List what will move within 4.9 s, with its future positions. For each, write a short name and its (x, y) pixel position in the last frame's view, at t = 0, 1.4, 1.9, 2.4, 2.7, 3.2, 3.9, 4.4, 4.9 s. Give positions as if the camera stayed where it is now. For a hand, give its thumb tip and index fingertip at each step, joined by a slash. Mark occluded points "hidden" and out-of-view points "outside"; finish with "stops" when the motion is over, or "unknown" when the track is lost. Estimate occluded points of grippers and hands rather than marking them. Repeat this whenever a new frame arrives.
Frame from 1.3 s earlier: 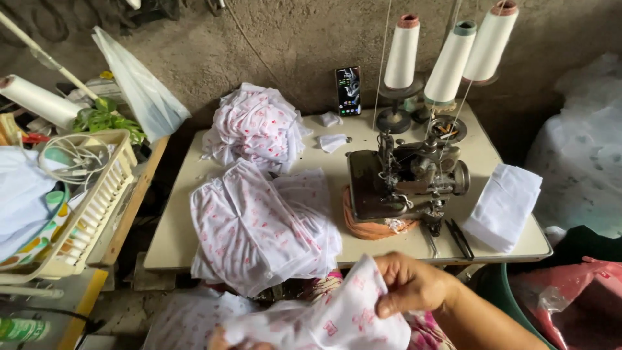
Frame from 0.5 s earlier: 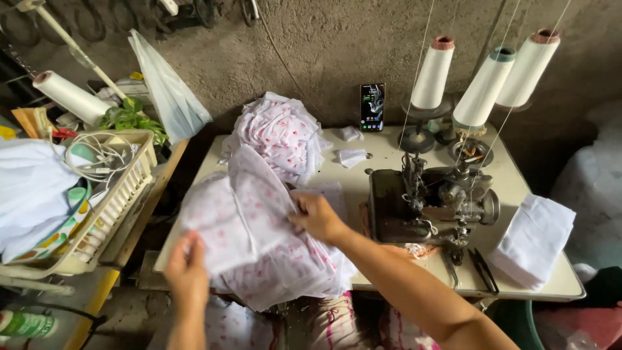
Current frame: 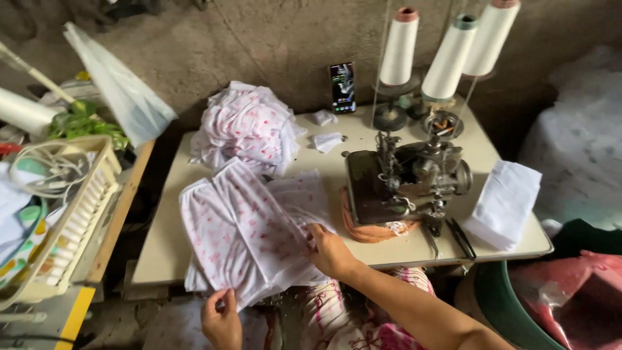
white baby pants with pink print: (243, 233) (259, 224) stops
white baby pants with pink print: hidden hidden hidden (256, 121) (257, 121) (256, 112) (357, 269) (389, 253) (417, 298)
left hand: (230, 292)/(224, 291) (298, 311)/(279, 303) (321, 256)/(322, 265) (257, 128)/(257, 119) (251, 129)/(233, 116) (230, 104)/(230, 104) (327, 279)/(329, 263) (364, 307)/(363, 302) (381, 261)/(380, 254)
right hand: (307, 252)/(305, 231) (417, 231)/(414, 224) (585, 306)/(580, 302) (598, 305)/(584, 307) (529, 314)/(531, 275) (441, 274)/(423, 254) (375, 233)/(378, 236) (415, 242)/(406, 242) (415, 266)/(407, 252)

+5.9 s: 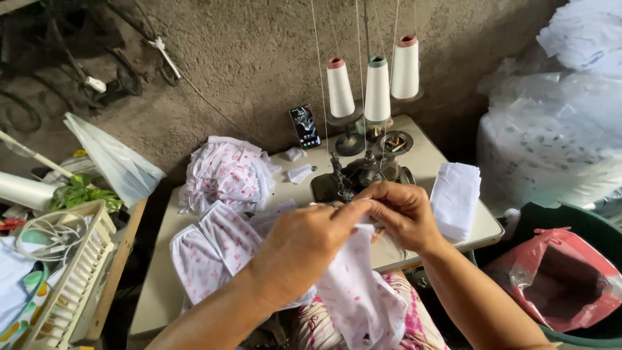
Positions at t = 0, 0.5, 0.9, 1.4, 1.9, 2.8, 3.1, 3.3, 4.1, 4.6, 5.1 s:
white baby pants with pink print: (355, 282) (326, 249) (308, 241) (311, 240) (333, 255) (357, 268) (360, 266) (359, 266) (348, 242) (346, 230) (347, 223)
left hand: (344, 233)/(370, 209) (325, 201)/(320, 194) (280, 199)/(279, 194) (283, 199)/(282, 194) (330, 197)/(330, 193) (347, 225)/(349, 207) (347, 225)/(352, 204) (355, 221)/(353, 203) (355, 221)/(352, 210) (353, 216)/(336, 195) (351, 208)/(332, 187)
right hand: (367, 207)/(358, 204) (339, 257)/(341, 249) (353, 244)/(348, 239) (354, 249)/(350, 246) (362, 287)/(357, 285) (373, 289)/(373, 293) (374, 282)/(374, 285) (374, 285)/(374, 288) (361, 251)/(363, 260) (352, 226)/(358, 235) (367, 246)/(370, 255)

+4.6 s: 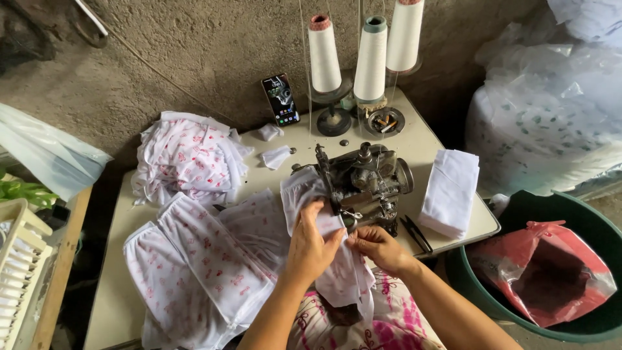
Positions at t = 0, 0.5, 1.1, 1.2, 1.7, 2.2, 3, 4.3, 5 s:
white baby pants with pink print: (335, 248) (337, 240) (333, 248) (333, 249) (344, 249) (340, 250) (338, 245) (324, 231) (324, 232)
left hand: (343, 230)/(323, 206) (341, 223)/(318, 198) (329, 303)/(320, 312) (324, 302)/(313, 311) (326, 308)/(316, 314) (391, 317)/(385, 314) (370, 277)/(398, 274) (307, 235)/(294, 227) (350, 243)/(343, 224)
right hand: (342, 241)/(349, 252) (360, 265)/(362, 275) (389, 296)/(393, 294) (389, 299)/(389, 288) (425, 276)/(429, 279) (396, 309)/(389, 301) (411, 295)/(417, 293) (371, 308)/(372, 309) (362, 304)/(367, 305)

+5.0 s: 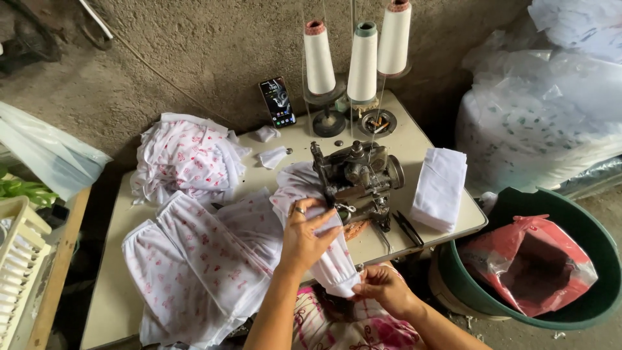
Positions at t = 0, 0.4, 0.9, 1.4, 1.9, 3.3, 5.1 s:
white baby pants with pink print: (316, 222) (311, 211) (312, 218) (303, 196) (287, 186) (350, 275) outside
left hand: (340, 231)/(334, 214) (338, 231)/(333, 216) (302, 190)/(299, 167) (288, 160)/(286, 163) (269, 151)/(263, 153) (315, 337)/(306, 332) outside
right hand: (352, 290)/(356, 290) (342, 272)/(345, 272) (340, 248)/(349, 245) (335, 229)/(331, 220) (326, 227)/(329, 214) (367, 230)/(371, 233) (323, 337)/(301, 335)

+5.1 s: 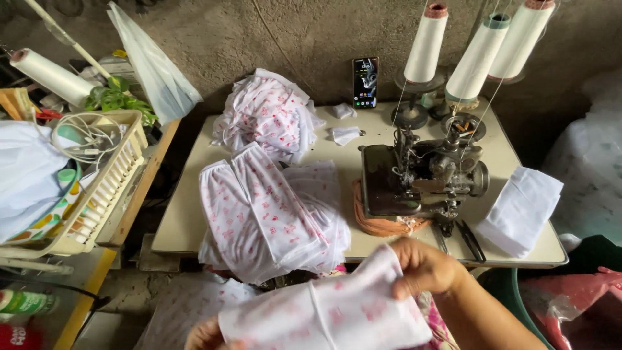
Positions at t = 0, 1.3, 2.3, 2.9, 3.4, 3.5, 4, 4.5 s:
white baby pants with pink print: (326, 313) (256, 208) (252, 208) (253, 211) (251, 207) stops
left hand: (234, 338)/(224, 304) (230, 259)/(214, 259) (270, 262)/(260, 253) (233, 275)/(239, 269) (303, 239)/(302, 234) (300, 242)/(303, 239) (304, 243)/(301, 242) (309, 244)/(308, 239)
right hand: (391, 292)/(361, 288) (307, 232)/(305, 217) (312, 240)/(310, 233) (329, 227)/(305, 223) (321, 231)/(320, 224) (322, 235)/(327, 230) (318, 231)/(320, 237) (319, 235)/(322, 229)

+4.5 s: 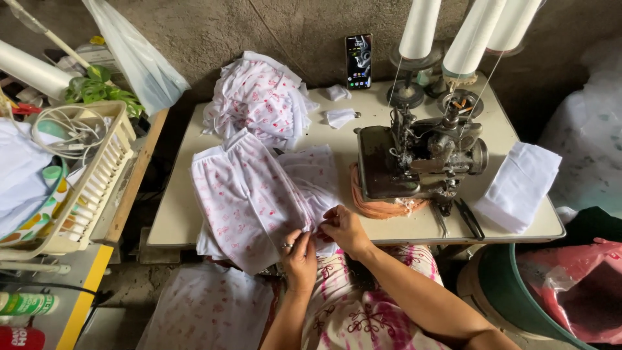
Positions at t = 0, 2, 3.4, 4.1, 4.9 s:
white baby pants with pink print: hidden (266, 88) (398, 275) (419, 259) (391, 262)
left hand: (311, 235)/(310, 231) (275, 95)/(267, 86) (390, 230)/(389, 224) (366, 239)/(360, 238) (354, 233)/(346, 235)

